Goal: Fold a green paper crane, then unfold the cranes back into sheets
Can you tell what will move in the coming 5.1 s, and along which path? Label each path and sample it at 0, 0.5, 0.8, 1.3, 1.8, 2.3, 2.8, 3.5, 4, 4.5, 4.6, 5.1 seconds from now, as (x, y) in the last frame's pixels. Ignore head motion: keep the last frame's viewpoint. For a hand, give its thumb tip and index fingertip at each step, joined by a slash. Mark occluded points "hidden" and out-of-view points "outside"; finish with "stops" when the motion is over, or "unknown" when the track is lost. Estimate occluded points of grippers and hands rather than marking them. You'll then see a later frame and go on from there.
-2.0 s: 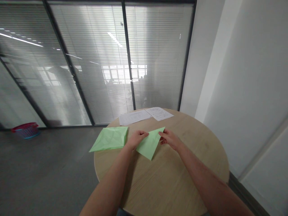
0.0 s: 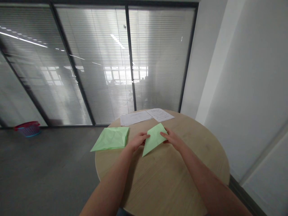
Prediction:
folded green paper sheet: (154, 137) (149, 139) (149, 142) (150, 143) (148, 138) (149, 143) (152, 141) (156, 146) (164, 140) (165, 136) (165, 138) (161, 142)
left hand: (152, 136)/(151, 137) (149, 130)/(150, 134) (150, 131)/(148, 136) (151, 133)/(149, 137) (146, 129)/(145, 134) (149, 132)/(150, 136) (151, 134)/(150, 139) (154, 138)/(153, 143) (151, 140)/(149, 143) (148, 134)/(148, 134) (148, 135)/(149, 132) (152, 135)/(152, 139)
right hand: (160, 132)/(159, 129) (163, 139)/(154, 135) (162, 139)/(154, 139) (156, 139)/(157, 144) (164, 140)/(167, 143) (156, 140)/(158, 144) (159, 139)/(160, 143) (157, 137)/(156, 138) (165, 130)/(164, 132) (168, 129)/(166, 130) (167, 130)/(165, 131) (162, 132)/(161, 134)

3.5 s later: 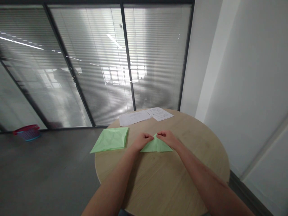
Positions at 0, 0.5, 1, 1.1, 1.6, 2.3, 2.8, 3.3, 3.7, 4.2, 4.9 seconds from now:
folded green paper sheet: (156, 145) (164, 139) (165, 135) (164, 137) (161, 141) (159, 139) (161, 136) (162, 135) (161, 136) stops
left hand: (154, 138)/(153, 142) (151, 139)/(149, 142) (147, 134)/(148, 134) (147, 134)/(149, 131) (151, 135)/(151, 139) (152, 135)/(150, 140) (151, 136)/(149, 140) (146, 132)/(147, 133) (148, 135)/(148, 131) stops
right hand: (156, 136)/(155, 138) (164, 130)/(163, 131) (168, 128)/(165, 129) (166, 129)/(165, 130) (161, 131)/(161, 133) (158, 137)/(157, 139) (161, 132)/(160, 135) (162, 132)/(161, 134) (161, 133)/(160, 133) stops

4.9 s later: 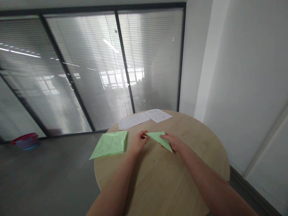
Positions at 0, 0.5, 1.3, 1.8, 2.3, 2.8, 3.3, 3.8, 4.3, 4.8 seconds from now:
folded green paper sheet: (160, 139) (160, 139) (160, 140) (162, 137) (161, 130) (157, 133) (156, 137) (154, 139) (152, 142) (150, 139)
left hand: (149, 137)/(148, 132) (148, 137)/(148, 132) (151, 141)/(152, 136) (153, 142)/(154, 138) (155, 140)/(154, 136) (153, 136)/(153, 136) (153, 136)/(153, 134) (152, 141)/(154, 135) (154, 142)/(155, 143) (147, 135)/(149, 137)
right hand: (159, 136)/(159, 135) (159, 136)/(159, 135) (160, 135)/(159, 135) (166, 128)/(158, 132) (164, 131)/(160, 133) (159, 134)/(159, 136) (158, 137)/(157, 138) (157, 140)/(157, 141) (155, 139)/(155, 140) (156, 134)/(155, 130)

